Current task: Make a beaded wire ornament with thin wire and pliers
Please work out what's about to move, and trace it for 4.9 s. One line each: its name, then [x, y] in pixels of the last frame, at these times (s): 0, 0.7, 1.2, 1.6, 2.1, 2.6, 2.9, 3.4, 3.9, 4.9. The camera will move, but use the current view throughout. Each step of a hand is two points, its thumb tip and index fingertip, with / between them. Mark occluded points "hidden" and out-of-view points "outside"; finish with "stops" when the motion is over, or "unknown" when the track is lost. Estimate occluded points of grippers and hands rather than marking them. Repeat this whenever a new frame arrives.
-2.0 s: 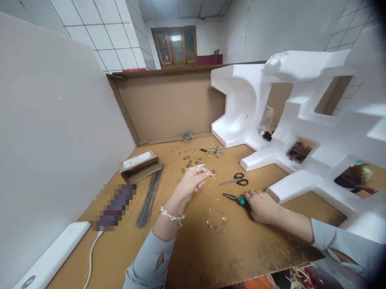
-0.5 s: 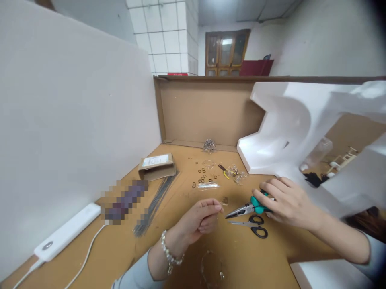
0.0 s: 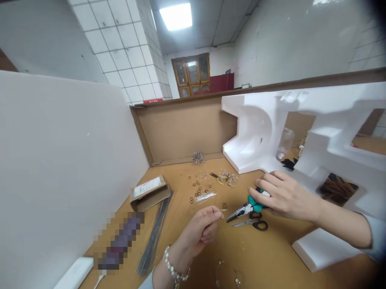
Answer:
green-handled needle-nose pliers: [251, 206] [251, 210] [253, 210] [255, 214] [264, 217] [260, 213] [250, 221] [249, 223] [254, 227] [256, 244]
short thin wire piece: [224, 212] [225, 213] [227, 214] [230, 221] [228, 229] [225, 220] [228, 221] [229, 222] [229, 223] [219, 222]
left hand: [220, 214]/[220, 219] [223, 214]/[221, 220] [225, 215]/[222, 222] [228, 218]/[226, 225] [228, 231]/[223, 241] [225, 219]/[215, 232] [227, 220]/[220, 235] [230, 220]/[221, 236] [230, 223]/[221, 238] [218, 220]/[214, 237]
right hand: [261, 194]/[252, 192] [260, 196]/[252, 196] [262, 197]/[253, 197] [268, 207]/[264, 208] [282, 218]/[277, 218] [268, 211]/[257, 204] [260, 211]/[252, 209] [260, 212]/[251, 210] [269, 226]/[264, 226] [260, 249]/[260, 240]

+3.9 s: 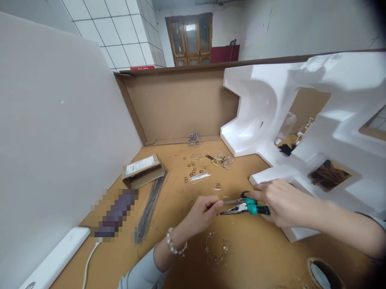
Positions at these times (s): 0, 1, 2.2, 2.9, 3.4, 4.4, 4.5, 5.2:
green-handled needle-nose pliers: [249, 207] [245, 220] [240, 216] stops
beaded wire ring ornament: [217, 247] [217, 247] [217, 247] [217, 247] [217, 247] [217, 247] [212, 232] [210, 219]
short thin wire piece: [224, 203] [213, 201] [218, 221] [213, 224] [215, 223] [213, 218] [209, 215] [206, 210]
left hand: [225, 203]/[214, 216] [212, 200]/[207, 214] [214, 224]/[208, 224] [211, 222]/[211, 228] [214, 223]/[214, 228] [211, 218]/[210, 223] [208, 214]/[207, 218] [203, 210]/[204, 211]
right hand: [263, 207]/[257, 206] [249, 224]/[249, 217] [219, 222]/[222, 224] [222, 229]/[222, 234] [219, 223]/[220, 230] [217, 215]/[215, 209] [216, 219]/[214, 208] [215, 214]/[212, 216]

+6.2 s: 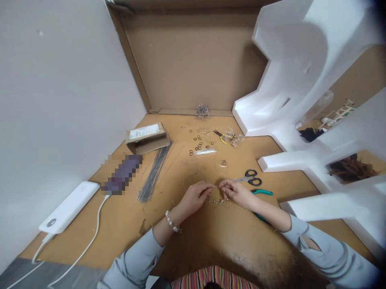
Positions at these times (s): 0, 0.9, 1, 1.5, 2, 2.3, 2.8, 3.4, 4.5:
green-handled needle-nose pliers: [254, 195] [254, 195] [254, 195] [246, 199] [250, 198] [246, 198] [243, 201] stops
beaded wire ring ornament: [218, 195] [207, 199] [205, 200] [204, 198] [202, 203] [205, 205] stops
short thin wire piece: [215, 187] [210, 186] [209, 186] [206, 182] [208, 185] [211, 187] [212, 193] stops
left hand: [211, 189]/[215, 191] [207, 182]/[208, 187] [205, 181]/[207, 186] [203, 179]/[206, 183] [205, 182]/[208, 188] [208, 185]/[210, 191] [209, 189]/[211, 196] stops
right hand: [221, 189]/[219, 188] [221, 191]/[219, 189] [231, 191]/[228, 187] [258, 212]/[251, 190] [265, 207]/[253, 199] [261, 208]/[249, 197] [259, 210]/[247, 199] [257, 210]/[247, 200] [257, 211]/[248, 203]

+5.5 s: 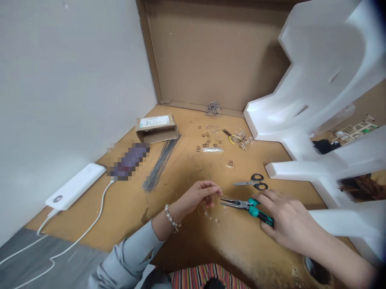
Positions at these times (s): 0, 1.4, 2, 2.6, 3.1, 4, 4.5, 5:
green-handled needle-nose pliers: [252, 207] [235, 190] [235, 193] [234, 196] [243, 200] [240, 199] [245, 201] [245, 201]
beaded wire ring ornament: [215, 210] [214, 203] [218, 207] [217, 209] [216, 200] [217, 203] [219, 200] [221, 202]
short thin wire piece: [221, 194] [216, 184] [219, 192] [219, 192] [215, 185] [214, 187] [218, 187] [218, 188]
left hand: [219, 188]/[221, 194] [216, 183]/[215, 189] [220, 189]/[218, 197] [220, 189]/[217, 199] [213, 182]/[212, 193] [213, 183]/[213, 194] [217, 187]/[219, 192] [218, 188]/[219, 196]
right hand: [266, 216]/[255, 202] [233, 200]/[229, 195] [232, 204]/[230, 200] [233, 207]/[228, 200] [251, 208]/[247, 195] [246, 204]/[244, 193] [250, 206]/[249, 197] [249, 204]/[247, 192]

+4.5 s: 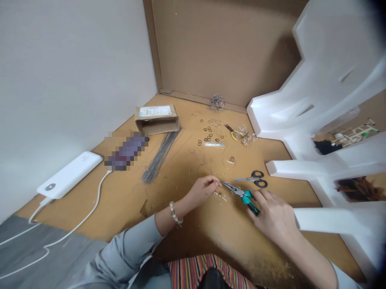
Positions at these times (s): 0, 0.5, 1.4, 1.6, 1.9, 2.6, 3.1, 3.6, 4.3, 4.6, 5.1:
beaded wire ring ornament: [221, 195] [223, 198] stops
left hand: [220, 183]/[221, 188] [220, 184]/[221, 192] [220, 187]/[222, 190] [222, 186]/[223, 189] [222, 183]/[223, 191] [219, 181]/[220, 193] [219, 182]/[220, 194] [220, 181]/[220, 195] [219, 181]/[218, 196] [218, 181]/[218, 197] [217, 179]/[216, 193]
right hand: [251, 202]/[251, 194] [250, 201]/[250, 189] [254, 201]/[253, 188] [255, 201]/[254, 187] [254, 200]/[253, 186] [255, 206]/[252, 193] [255, 206]/[251, 193] [253, 203]/[250, 191] [253, 200]/[250, 187] [253, 202]/[250, 191] [251, 202]/[250, 191]

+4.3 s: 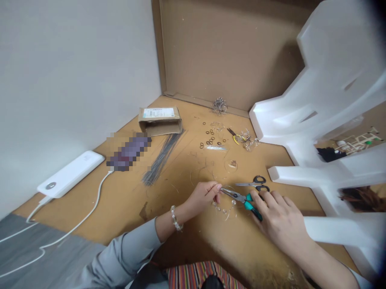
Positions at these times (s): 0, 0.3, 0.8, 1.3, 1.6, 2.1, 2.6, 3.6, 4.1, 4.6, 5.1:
green-handled needle-nose pliers: [248, 202] [248, 204] [248, 204] [247, 205] [248, 205] [249, 206] [248, 207] [254, 208] stops
left hand: [221, 185]/[220, 201] [220, 185]/[220, 202] [219, 183]/[218, 198] [218, 183]/[215, 195] [218, 183]/[215, 195] [219, 185]/[216, 196] [219, 186]/[214, 198] [221, 188]/[223, 200] stops
right hand: [256, 207]/[252, 193] [255, 209]/[253, 196] [254, 209]/[253, 197] [252, 210]/[251, 197] [254, 210]/[251, 196] [257, 212]/[252, 196] [255, 213]/[253, 200] [261, 212]/[261, 201] [260, 210]/[260, 200] stops

